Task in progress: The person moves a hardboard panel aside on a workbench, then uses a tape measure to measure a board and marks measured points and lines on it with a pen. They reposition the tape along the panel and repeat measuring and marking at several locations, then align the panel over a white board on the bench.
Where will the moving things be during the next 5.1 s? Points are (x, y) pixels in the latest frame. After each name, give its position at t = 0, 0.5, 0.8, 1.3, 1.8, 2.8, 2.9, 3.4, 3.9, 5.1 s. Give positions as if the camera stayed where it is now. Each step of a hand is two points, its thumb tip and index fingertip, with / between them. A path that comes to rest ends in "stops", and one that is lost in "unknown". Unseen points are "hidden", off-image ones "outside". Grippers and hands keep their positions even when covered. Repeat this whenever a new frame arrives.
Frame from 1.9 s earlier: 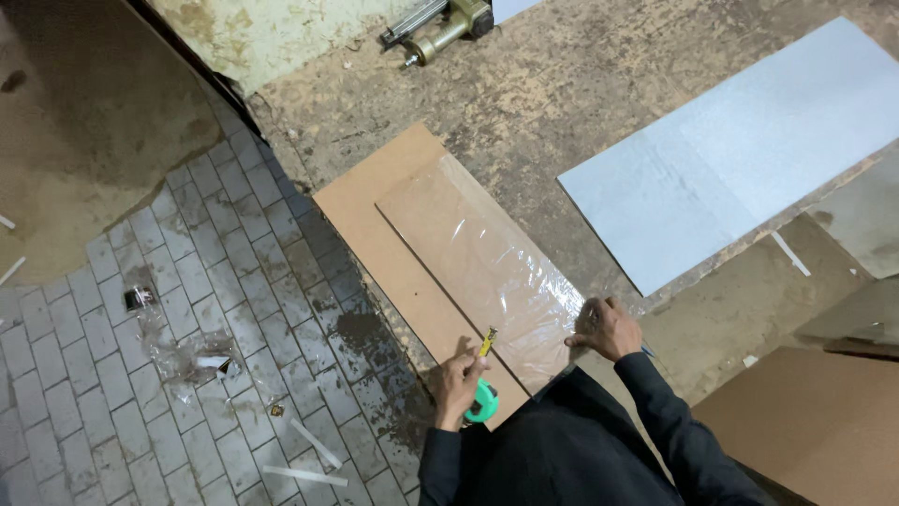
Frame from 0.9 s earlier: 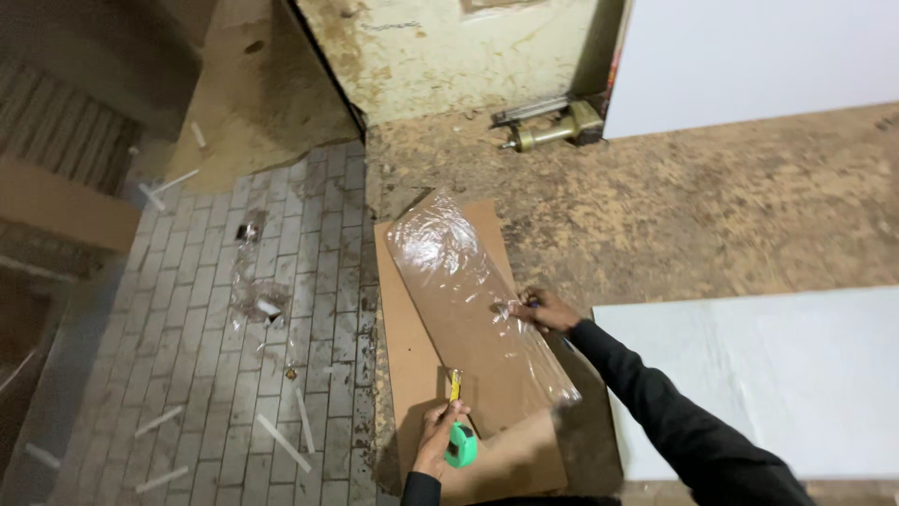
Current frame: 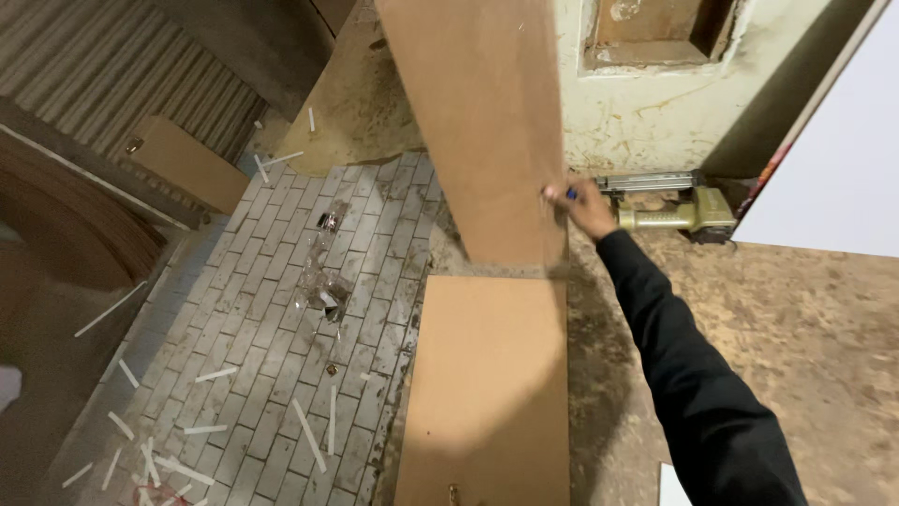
plastic-wrapped narrow hardboard panel: (485, 112) (522, 114) (517, 191) stops
green tape measure with yellow blade: (452, 496) outside outside outside outside outside outside outside (511, 488) (545, 371)
blue pen: (570, 194) (581, 151) (610, 192) outside outside outside outside outside (491, 391) (561, 299)
left hand: (459, 479)/(469, 492) (453, 470)/(463, 482) outside outside outside outside/(459, 489) outside outside (515, 410)/(519, 392) (559, 299)/(557, 284)
right hand: (534, 185)/(538, 191) (545, 131)/(550, 129) (575, 184)/(608, 155) outside outside outside outside outside (510, 444)/(513, 438) (538, 367)/(560, 347)

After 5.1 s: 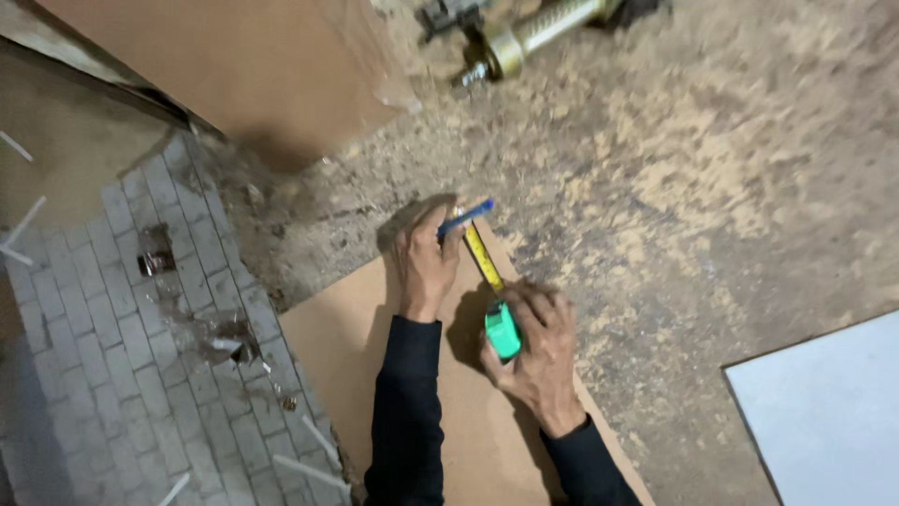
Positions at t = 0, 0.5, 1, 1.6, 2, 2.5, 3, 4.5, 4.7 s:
green tape measure with yellow blade: (501, 330) (517, 334) (525, 332) (524, 314) (527, 314) (532, 322) (532, 323) (578, 415) (569, 401)
blue pen: (465, 216) (475, 219) (482, 220) (494, 222) (496, 226) (485, 227) (486, 235) (428, 223) (419, 223)
left hand: (462, 219)/(448, 200) (461, 227)/(460, 199) (467, 233)/(464, 198) (477, 234)/(469, 198) (469, 239)/(470, 199) (461, 232)/(461, 205) (466, 231)/(464, 207) (440, 212)/(435, 229) (435, 211)/(430, 231)
right hand: (492, 336)/(504, 294) (503, 339)/(514, 299) (501, 331)/(523, 300) (520, 305)/(513, 277) (519, 310)/(513, 277) (524, 323)/(517, 282) (524, 322)/(518, 287) (615, 485)/(608, 449) (598, 440)/(589, 424)

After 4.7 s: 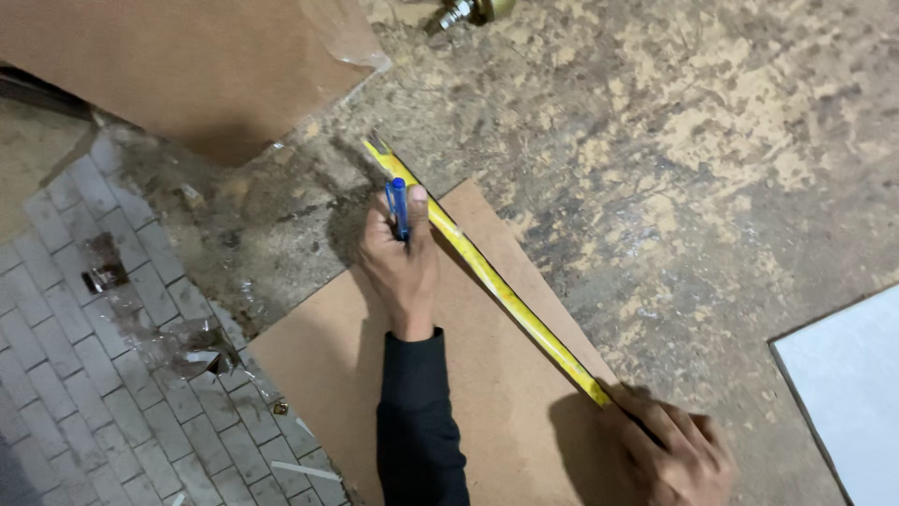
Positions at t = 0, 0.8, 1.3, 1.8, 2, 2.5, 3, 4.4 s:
green tape measure with yellow blade: (593, 391) (541, 324) (532, 313) (574, 385) (563, 361) (570, 356) (574, 352) (542, 313)
blue pen: (399, 208) (444, 205) (455, 189) (510, 285) (514, 281) (547, 316) (567, 332) (572, 330)
wide tan hardboard sheet: (478, 401) (478, 401) (499, 426) outside (447, 473) stops
left hand: (416, 192)/(412, 216) (434, 206)/(398, 160) (423, 217)/(415, 191) (482, 297)/(480, 262) (486, 307)/(480, 259) (500, 312)/(513, 279) (508, 325)/(524, 282) (512, 327)/(525, 274)
right hand: (621, 423)/(611, 407) (571, 361)/(559, 339) (568, 343)/(541, 317) (610, 421)/(582, 393) (605, 380)/(582, 367) (583, 386)/(575, 369) (591, 382)/(580, 365) (565, 369)/(557, 355)

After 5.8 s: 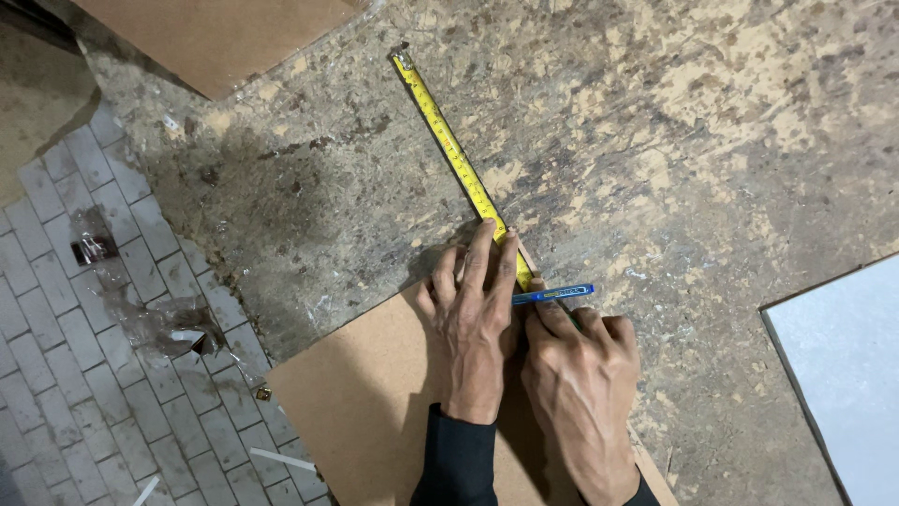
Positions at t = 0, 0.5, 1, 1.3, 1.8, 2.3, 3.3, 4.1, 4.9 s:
blue pen: (553, 294) (553, 295) (537, 296) (529, 294) (525, 294) stops
left hand: (497, 286)/(508, 235) (500, 282)/(511, 233) (494, 299)/(505, 241) (489, 295)/(503, 239) (491, 292)/(504, 240) (487, 285)/(498, 240) (488, 294)/(499, 238) (481, 297)/(500, 238) (479, 304)/(498, 238)
right hand: (543, 340)/(538, 328) (542, 336)/(537, 321) (529, 344)/(533, 326) (521, 342)/(530, 332) (509, 346)/(522, 343) (511, 341)/(522, 337) (514, 337)/(521, 332) stops

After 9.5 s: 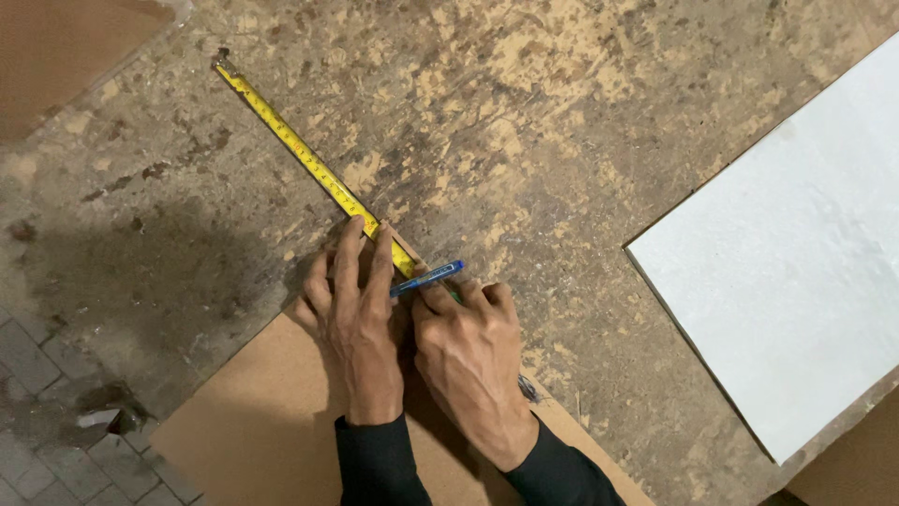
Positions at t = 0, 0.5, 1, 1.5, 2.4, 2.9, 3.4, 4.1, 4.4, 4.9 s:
green tape measure with yellow blade: (403, 263) (403, 263) (402, 264) (403, 262) (406, 262) (413, 264) (417, 266) (422, 267) (424, 268) (447, 295)
blue pen: (427, 278) (428, 277) (426, 278) (427, 276) (430, 276) (434, 271) (438, 275) (447, 272) stops
left hand: (385, 282)/(386, 232) (390, 291)/(387, 235) (384, 285)/(385, 232) (385, 286)/(384, 232) (387, 283)/(386, 228) (398, 297)/(388, 231) (396, 296)/(390, 232) (403, 290)/(391, 229) (401, 293)/(393, 229) (413, 303)/(394, 231)
right hand: (426, 319)/(428, 308) (429, 320)/(425, 306) (429, 318)/(426, 299) (429, 319)/(428, 304) (432, 318)/(427, 309) (431, 308)/(426, 296) (438, 313)/(431, 295) (445, 321)/(433, 297) (450, 316)/(439, 295) (475, 338)/(458, 310)

